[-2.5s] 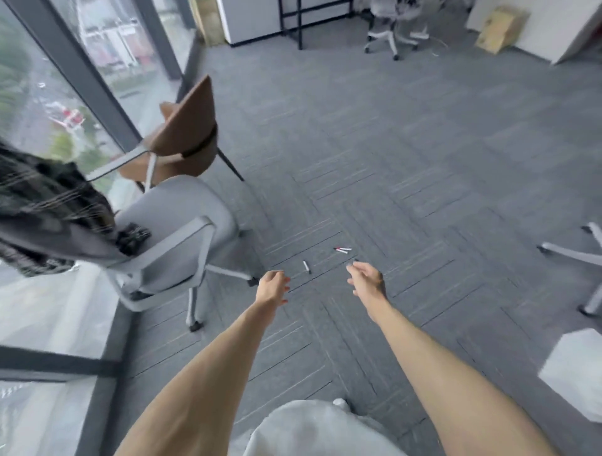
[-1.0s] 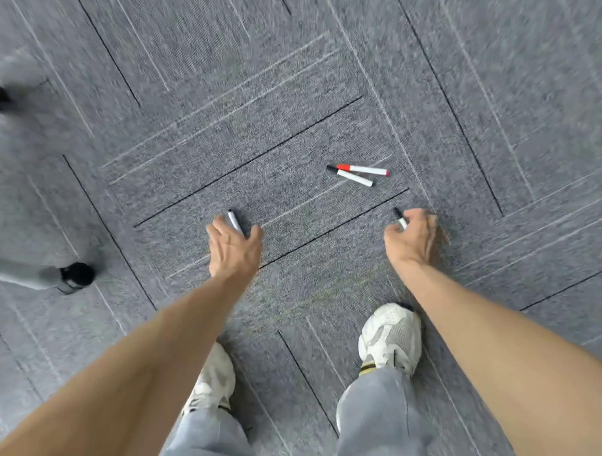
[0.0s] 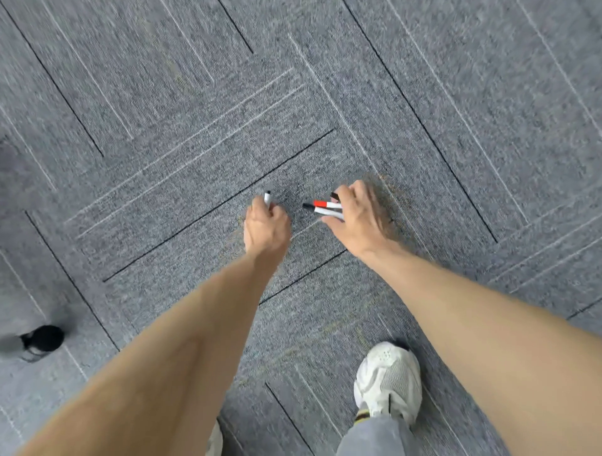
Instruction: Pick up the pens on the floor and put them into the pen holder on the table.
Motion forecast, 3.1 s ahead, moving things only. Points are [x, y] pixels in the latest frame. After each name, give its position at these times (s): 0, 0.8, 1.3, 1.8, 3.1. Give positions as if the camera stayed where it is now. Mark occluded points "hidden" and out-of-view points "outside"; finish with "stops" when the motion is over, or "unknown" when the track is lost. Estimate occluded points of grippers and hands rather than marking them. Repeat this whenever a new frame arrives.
white marker with black cap: [336, 197] [509, 218] hidden hidden hidden

